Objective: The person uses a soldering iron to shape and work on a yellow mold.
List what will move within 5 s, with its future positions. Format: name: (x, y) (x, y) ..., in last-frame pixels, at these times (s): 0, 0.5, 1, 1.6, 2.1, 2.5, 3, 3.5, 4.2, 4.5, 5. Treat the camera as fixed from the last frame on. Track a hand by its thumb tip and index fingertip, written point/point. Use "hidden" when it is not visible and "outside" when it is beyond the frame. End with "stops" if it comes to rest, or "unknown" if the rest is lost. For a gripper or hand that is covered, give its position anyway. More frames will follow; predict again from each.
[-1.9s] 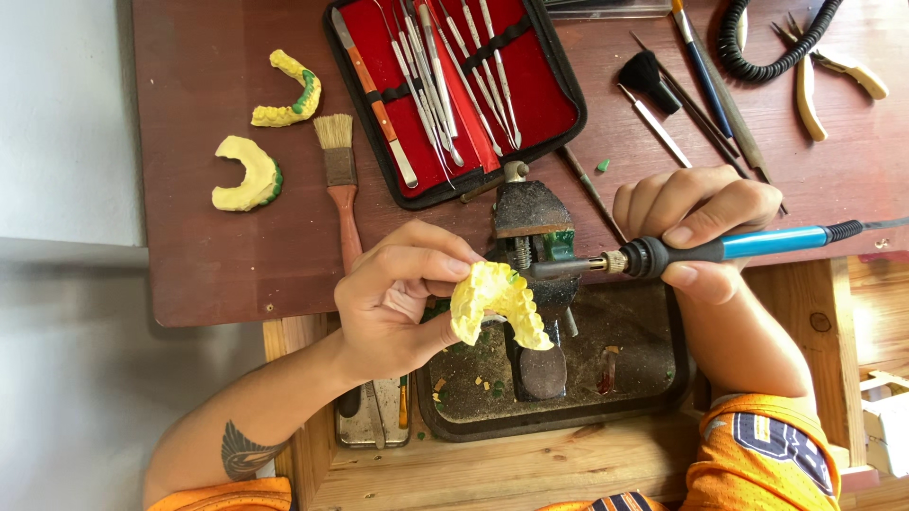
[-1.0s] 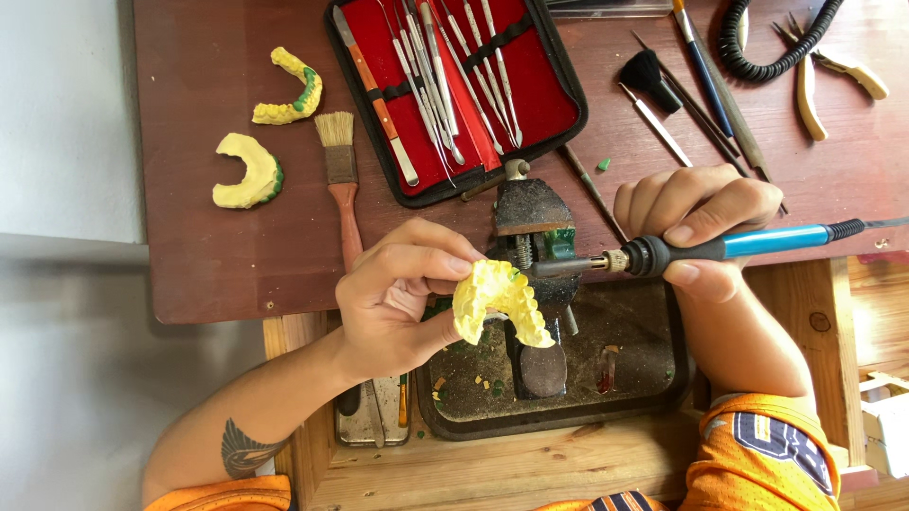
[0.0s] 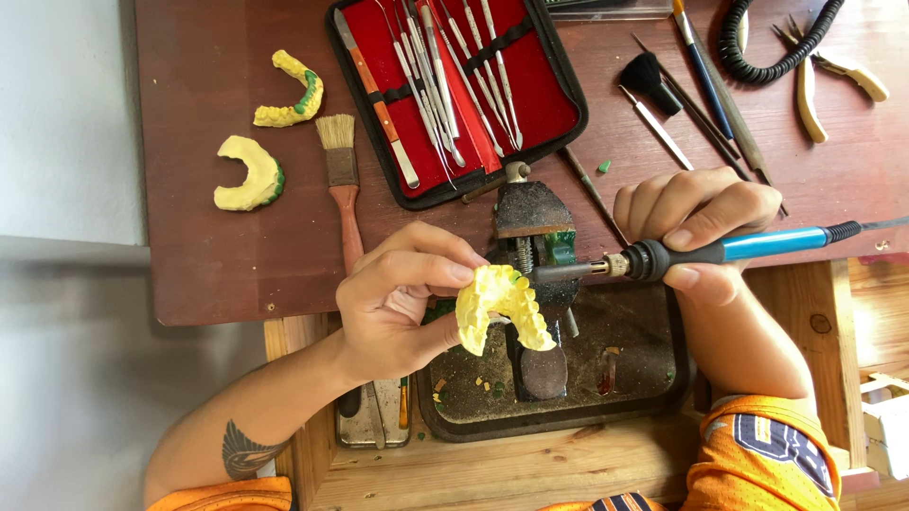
yellow dental mold: (504, 297) (503, 296) (502, 296) (501, 296) (485, 291) (470, 278) (436, 232) (486, 286) (517, 309) stops
blue soldering iron: (697, 253) (701, 253) (700, 252) (704, 252) (721, 213) (724, 183) (744, 179) stops
left hand: (473, 318)/(466, 280) (472, 321)/(464, 282) (470, 319)/(465, 279) (474, 316)/(463, 276) (469, 308)/(466, 264) (459, 290)/(459, 244) (426, 250)/(417, 181) (480, 330)/(443, 281) (495, 319)/(513, 308) (492, 318)/(513, 296) (489, 309)/(511, 289)
right hand: (674, 278)/(676, 246) (675, 277)/(680, 245) (677, 279)/(678, 244) (680, 275)/(683, 243) (719, 222)/(728, 191) (723, 204)/(731, 167) (731, 190)/(727, 170) (723, 200)/(722, 178) (717, 199)/(719, 177) stops

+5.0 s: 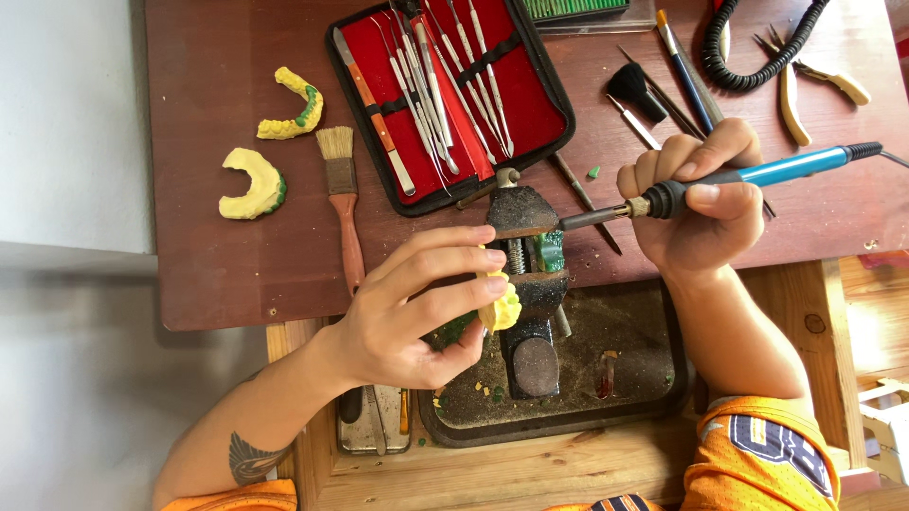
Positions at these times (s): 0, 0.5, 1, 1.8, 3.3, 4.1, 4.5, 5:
blue soldering iron: (717, 185) (718, 183) (715, 185) (683, 250) (680, 252) (682, 252) (716, 212) (717, 201)
right hand: (698, 196)/(697, 179) (696, 195)/(698, 178) (694, 196)/(696, 179) (668, 278)/(662, 247) (662, 280)/(661, 249) (663, 280)/(660, 249) (715, 222)/(713, 197) (700, 211)/(696, 191)

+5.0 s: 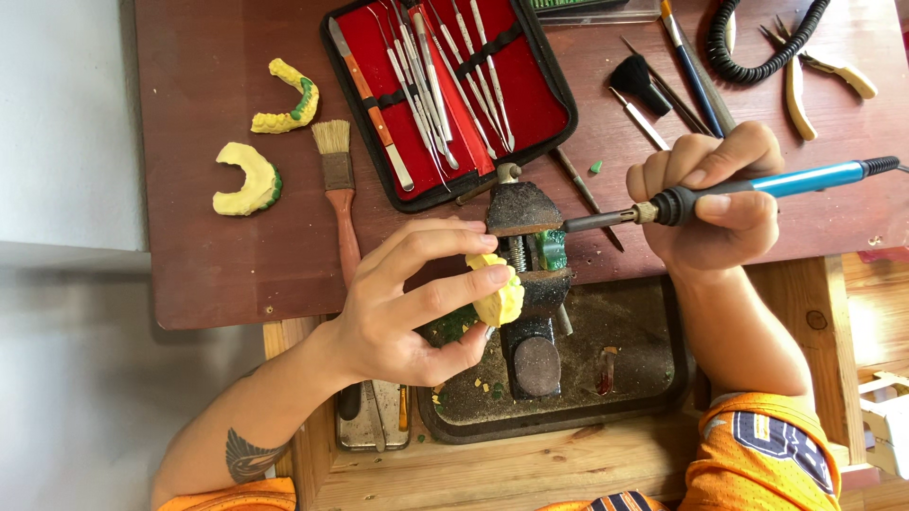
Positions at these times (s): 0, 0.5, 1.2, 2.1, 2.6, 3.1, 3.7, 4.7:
blue soldering iron: (726, 196) (725, 196) (724, 195) (727, 195) (705, 236) (690, 242) stops
right hand: (708, 206)/(704, 185) (706, 206)/(703, 185) (706, 206)/(705, 186) (707, 204)/(707, 187) (690, 259)/(688, 227) (670, 268)/(672, 236) (665, 272)/(669, 240) (672, 268)/(675, 239)

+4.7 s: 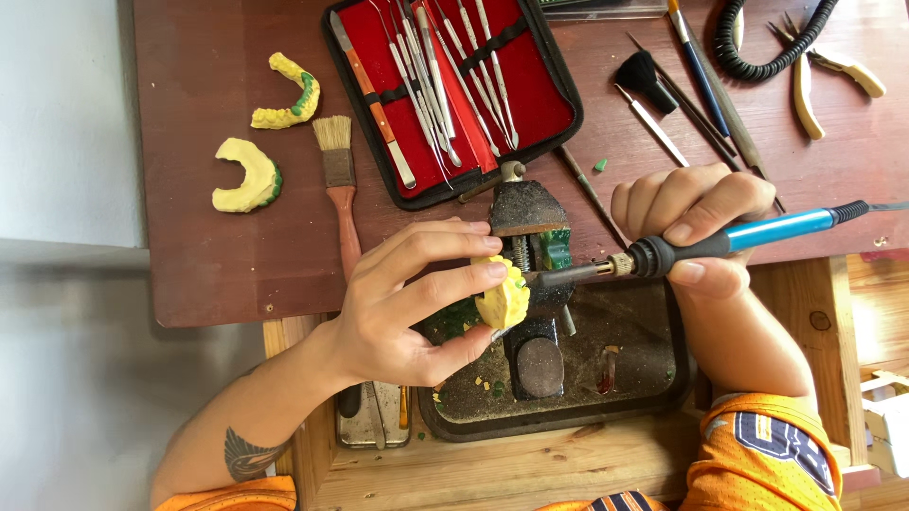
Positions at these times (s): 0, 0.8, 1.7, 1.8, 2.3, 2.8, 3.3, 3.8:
yellow dental mold: (503, 295) (503, 294) (506, 303) (506, 303) (504, 302) (502, 307) (502, 310) (493, 317)
blue soldering iron: (702, 246) (704, 244) (731, 187) (729, 187) (728, 186) (728, 185) (728, 184) (707, 249)
left hand: (497, 315)/(499, 274) (498, 317)/(498, 273) (499, 314)/(500, 284) (498, 313)/(503, 283) (495, 309)/(505, 290) (500, 316)/(500, 297) (504, 323)/(504, 311) (502, 329)/(493, 328)
right hand: (679, 271)/(682, 242) (683, 270)/(682, 238) (715, 196)/(711, 179) (715, 196)/(708, 179) (708, 195)/(707, 178) (712, 193)/(708, 176) (710, 193)/(707, 177) (694, 278)/(689, 241)

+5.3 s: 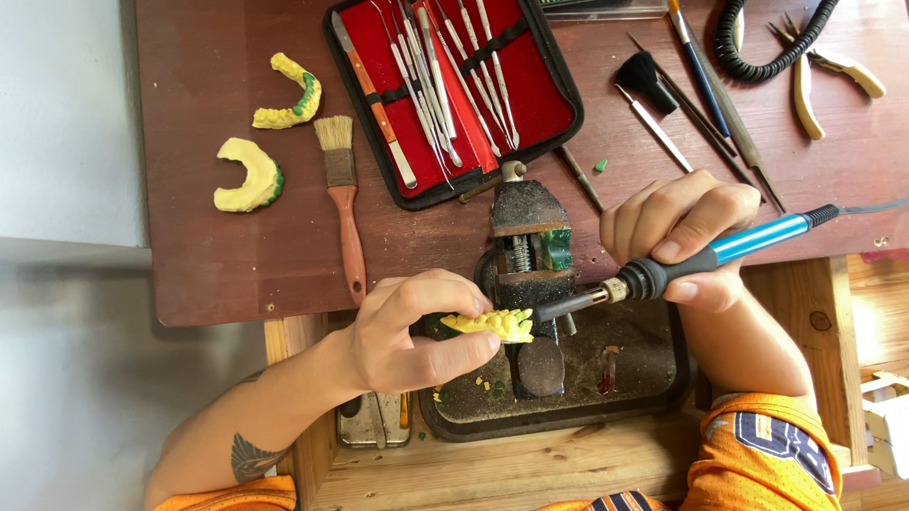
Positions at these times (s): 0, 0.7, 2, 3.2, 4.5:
yellow dental mold: (494, 325) (494, 325) (494, 324) (493, 318) (506, 298)
blue soldering iron: (690, 264) (691, 263) (693, 260) (706, 250) (734, 188)
left hand: (494, 341)/(481, 321) (495, 337)/(491, 332) (494, 337)/(489, 331) (501, 330)/(493, 328) (496, 315)/(508, 271)
right hand: (673, 291)/(666, 259) (674, 293)/(665, 261) (677, 289)/(670, 256) (690, 275)/(685, 242) (713, 195)/(710, 179)

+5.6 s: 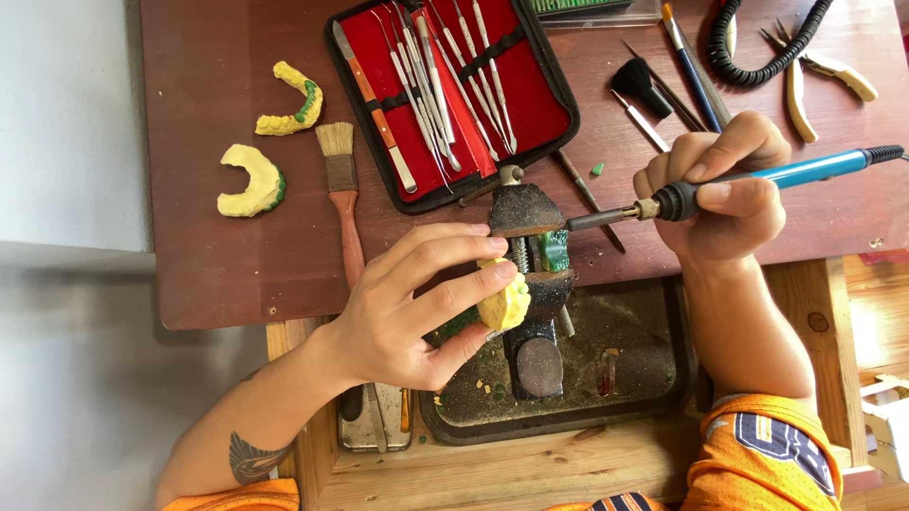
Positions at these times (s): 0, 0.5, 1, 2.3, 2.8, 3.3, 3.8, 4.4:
blue soldering iron: (727, 189) (730, 186) (695, 244) stops
right hand: (708, 196)/(705, 179) (711, 194)/(707, 178) (676, 268)/(674, 237) (672, 274)/(670, 243) (670, 272)/(671, 241) (678, 269)/(677, 239) (667, 274)/(669, 243) (667, 273)/(671, 243)

